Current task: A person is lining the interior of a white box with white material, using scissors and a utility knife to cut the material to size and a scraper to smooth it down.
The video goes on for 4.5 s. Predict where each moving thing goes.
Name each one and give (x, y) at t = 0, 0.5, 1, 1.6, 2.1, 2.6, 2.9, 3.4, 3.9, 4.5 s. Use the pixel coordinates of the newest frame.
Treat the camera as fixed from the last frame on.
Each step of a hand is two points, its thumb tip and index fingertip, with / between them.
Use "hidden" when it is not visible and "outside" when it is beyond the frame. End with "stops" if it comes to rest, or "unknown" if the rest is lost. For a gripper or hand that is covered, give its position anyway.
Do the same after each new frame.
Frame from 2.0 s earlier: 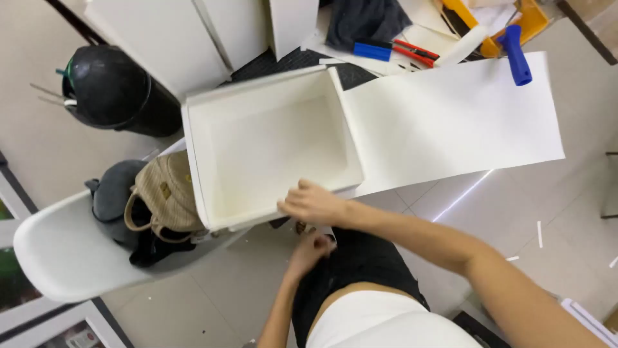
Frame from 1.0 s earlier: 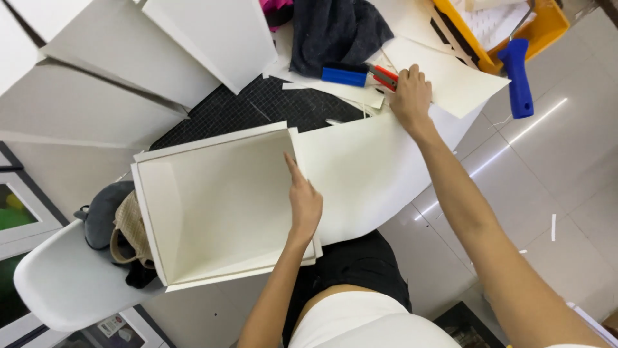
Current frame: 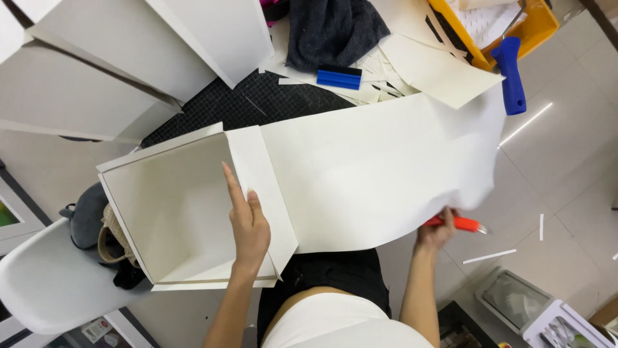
white box: (198, 208) (174, 228) (188, 216) (197, 203) (197, 199) (196, 196) (197, 195) (198, 197) (197, 194) (200, 190)
long white lining sheet: (381, 169) (388, 195) (390, 81) (347, 74) stops
red utility knife: (458, 223) (592, 254) (477, 114) (297, 145) (246, 126) (241, 125) (241, 127) (254, 141) (272, 160) (296, 185)
left hand: (257, 193)/(233, 165) (173, 223)/(134, 201) (237, 164)/(204, 148) (242, 150)/(230, 135) (252, 153)/(234, 126) (250, 152)/(234, 126) (251, 152)/(234, 126) stops
right hand: (448, 207)/(456, 208) (559, 242)/(547, 239) (452, 107)/(476, 107) (291, 148)/(292, 129) (255, 139)/(241, 118) (253, 139)/(238, 120) (254, 141)/(238, 121) (267, 155)/(252, 136) (285, 174)/(270, 155) (311, 201)/(293, 181)

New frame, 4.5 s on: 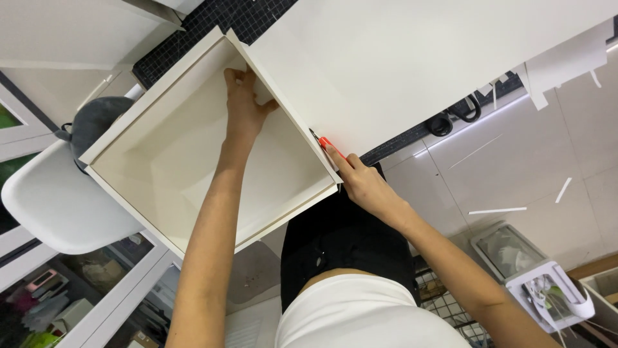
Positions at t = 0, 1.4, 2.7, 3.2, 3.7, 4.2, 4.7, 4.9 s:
white box: (210, 143) (212, 151) (218, 169) (208, 178) (209, 173) outside (241, 238) (244, 245)
long white lining sheet: (406, 53) (406, 53) outside outside outside stops
red utility knife: (329, 152) (397, 198) outside outside (31, 155) (473, 48) (477, 80) (477, 80)
left hand: (280, 101)/(256, 62) (281, 102)/(257, 67) (309, 198)/(316, 183) (302, 222)/(297, 200) (305, 131)/(265, 103) outside (227, 284)/(169, 235) (227, 283)/(127, 253)
right hand: (345, 174)/(327, 146) (388, 208)/(397, 186) outside unknown

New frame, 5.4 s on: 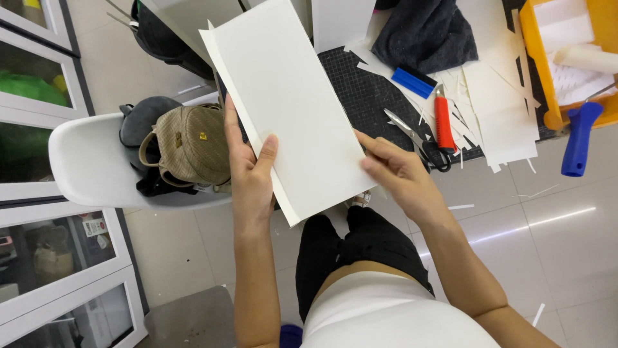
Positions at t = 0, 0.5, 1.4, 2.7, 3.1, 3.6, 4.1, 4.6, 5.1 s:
white box: (288, 108) (286, 112) (289, 109) (283, 151) (278, 149) (277, 164) (276, 165) (274, 164) (271, 163)
red utility knife: (444, 121) (444, 121) (444, 121) (411, 123) (312, 71) (281, 71) (278, 72) (296, 86) (330, 110)
left hand: (269, 136)/(226, 97) (264, 134)/(223, 93) (265, 132)/(226, 89) (308, 109)/(308, 113) (286, 102)/(270, 88) (298, 127)/(274, 97) stops
right hand: (367, 159)/(356, 133) (356, 135)/(342, 117) (339, 91)/(327, 81) (403, 135)/(407, 120) (312, 90)/(303, 67) (290, 90)/(278, 74) (288, 97)/(276, 79) (312, 105)/(297, 93) (346, 129)/(330, 116)

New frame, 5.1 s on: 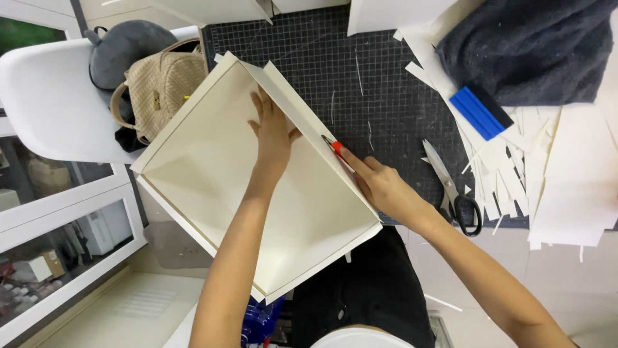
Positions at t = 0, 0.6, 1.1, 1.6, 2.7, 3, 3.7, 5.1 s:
white box: (257, 177) (258, 174) (258, 172) (260, 178) (328, 254) (323, 249) (316, 241) (311, 239)
red utility knife: (341, 152) (378, 192) (400, 214) (361, 163) (500, 201) stops
black-handled scissors: (451, 189) (451, 189) (451, 189) (451, 189) (451, 189) (451, 189) (451, 189) (461, 259)
long narrow white offcut strip: hidden hidden (323, 126) (318, 118) (446, 169) stops
left hand: (301, 134)/(272, 87) (300, 134)/(273, 88) (302, 134)/(273, 88) (270, 124)/(253, 112) (313, 297)/(300, 254) (308, 293)/(295, 253) (302, 309)/(286, 265) (316, 310)/(305, 260)
right hand: (357, 176)/(341, 151) (396, 215)/(379, 192) (414, 237)/(396, 211) (375, 182)/(362, 160) outside/(413, 296) (471, 212)/(473, 196) (419, 339)/(413, 277) (452, 325)/(476, 291)

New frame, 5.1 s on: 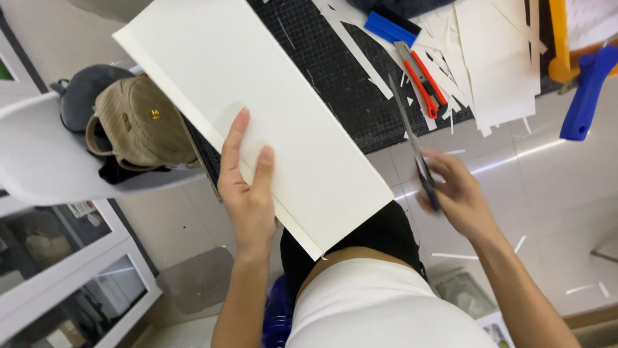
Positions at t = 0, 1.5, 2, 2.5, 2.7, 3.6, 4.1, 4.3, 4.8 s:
white box: (253, 118) (247, 109) stops
black-handled scissors: (417, 150) (419, 240) (417, 236) (398, 213) (399, 212) (384, 193) (380, 186) stops
left hand: (262, 153)/(240, 111) (286, 164)/(233, 117) (286, 164)/(234, 118) (286, 165)/(234, 119) stops
right hand: (418, 194)/(427, 156) (448, 291)/(437, 253) (447, 286)/(431, 248) (426, 263)/(412, 225) (415, 263)/(414, 227) (412, 243)/(395, 201) (389, 241)/(390, 193) stops

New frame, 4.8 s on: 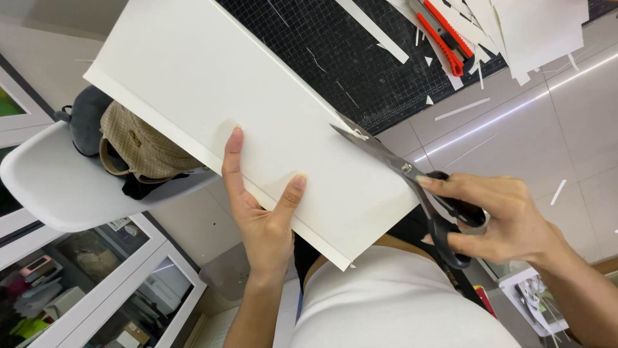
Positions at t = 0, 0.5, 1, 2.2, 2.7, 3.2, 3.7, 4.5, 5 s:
black-handled scissors: (408, 169) (384, 146) (385, 143) (357, 115) (347, 105) (332, 94) (334, 92) (306, 69) (308, 66)
right hand: (428, 234)/(426, 182) (412, 208)/(405, 164) (415, 198)/(407, 162) (392, 175)/(380, 132) (380, 171)/(366, 122) (370, 158)/(354, 111) (374, 149)/(356, 110) (347, 133)/(326, 87) (351, 128)/(328, 85)

